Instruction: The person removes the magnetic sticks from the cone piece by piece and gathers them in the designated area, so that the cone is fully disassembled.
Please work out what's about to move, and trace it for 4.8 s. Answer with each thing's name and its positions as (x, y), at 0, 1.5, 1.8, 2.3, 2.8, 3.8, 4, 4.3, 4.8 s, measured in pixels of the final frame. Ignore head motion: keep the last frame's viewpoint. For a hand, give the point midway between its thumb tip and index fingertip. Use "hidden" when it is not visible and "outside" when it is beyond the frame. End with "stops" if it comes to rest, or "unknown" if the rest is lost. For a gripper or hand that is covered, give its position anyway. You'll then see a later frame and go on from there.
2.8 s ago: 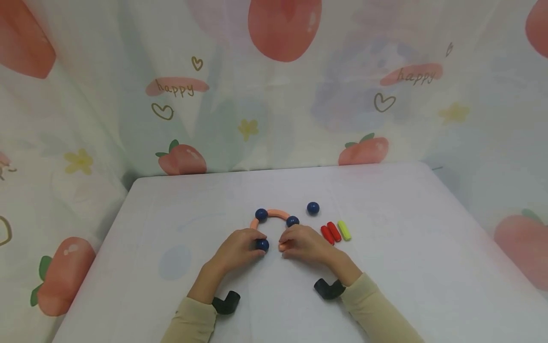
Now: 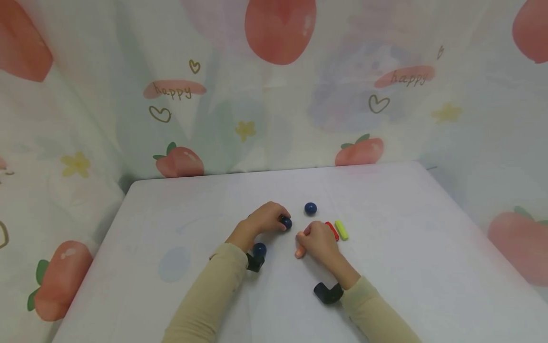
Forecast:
peach curved magnetic stick: (301, 248) hidden hidden hidden hidden (311, 234) stops
dark blue magnetic ball: (286, 223) (285, 227) (284, 226) (285, 227) (287, 230) (324, 201) (326, 202) (325, 207) (323, 208)
dark blue magnetic ball: (259, 250) (257, 253) (257, 253) (257, 253) (255, 253) (250, 256) stops
left hand: (297, 223) (284, 217) (275, 217) (279, 218) (280, 219) (284, 226) stops
right hand: (313, 236) (303, 222) (294, 225) (292, 225) (295, 229) (333, 201) (335, 202) (334, 206) (331, 206)

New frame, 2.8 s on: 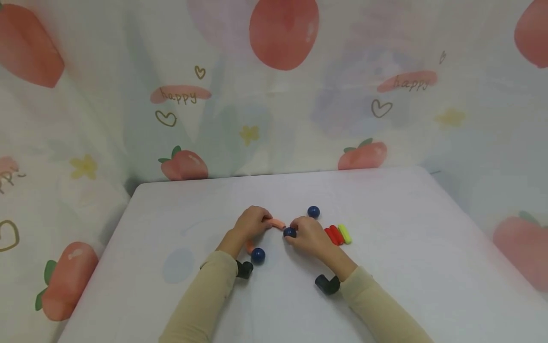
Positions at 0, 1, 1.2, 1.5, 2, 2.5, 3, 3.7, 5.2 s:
peach curved magnetic stick: (275, 223) (279, 231) (280, 231) (279, 230) (278, 230) (278, 231) (274, 229) (277, 234) (303, 231)
dark blue magnetic ball: (289, 232) (327, 205) (328, 205) stops
dark blue magnetic ball: hidden hidden hidden hidden hidden (259, 227) (260, 227) (262, 229) (271, 232)
dark blue magnetic ball: (258, 255) (253, 259) (252, 259) (253, 259) (253, 260) (252, 260) (250, 258) stops
left hand: (282, 222) (287, 229) (287, 228) (287, 228) (284, 227) (270, 227) (272, 226) (274, 229) (282, 232)
right hand: (297, 232) (336, 204) (338, 206) (336, 209) (334, 209) (310, 213) (283, 226) (287, 235) (314, 234)

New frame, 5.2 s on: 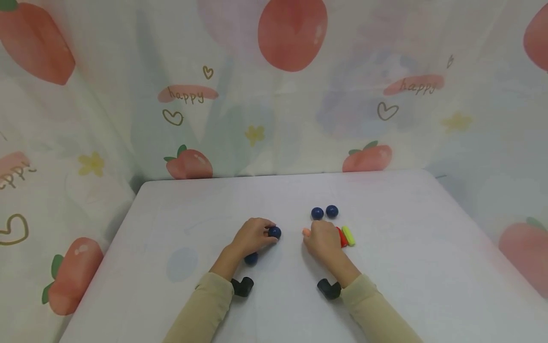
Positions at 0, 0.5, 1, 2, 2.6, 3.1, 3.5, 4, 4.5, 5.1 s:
dark blue magnetic ball: (275, 232) (276, 233) (276, 233) (290, 223) (300, 209) (301, 212) (301, 213) (300, 215) stops
left hand: (286, 233) (288, 233) (274, 232) (279, 238) (280, 239) (278, 238) (278, 238) (281, 237) (264, 243) (265, 248)
right hand: (318, 235) (320, 234) (291, 231) (297, 223) (308, 209) (309, 212) (310, 212) (307, 215) (286, 234) (277, 243)

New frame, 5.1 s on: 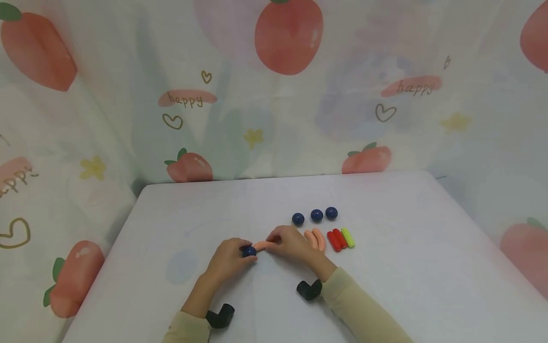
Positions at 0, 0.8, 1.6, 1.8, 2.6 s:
peach curved magnetic stick: (265, 245) (284, 245) (298, 240) (300, 240) (304, 240)
dark blue magnetic ball: (248, 252) (251, 253) (252, 253) (253, 252) (273, 227)
left hand: (264, 250) (266, 253) (267, 253) (267, 251) (286, 226)
right hand: (275, 244) (295, 245) (306, 243) (309, 243) (314, 246)

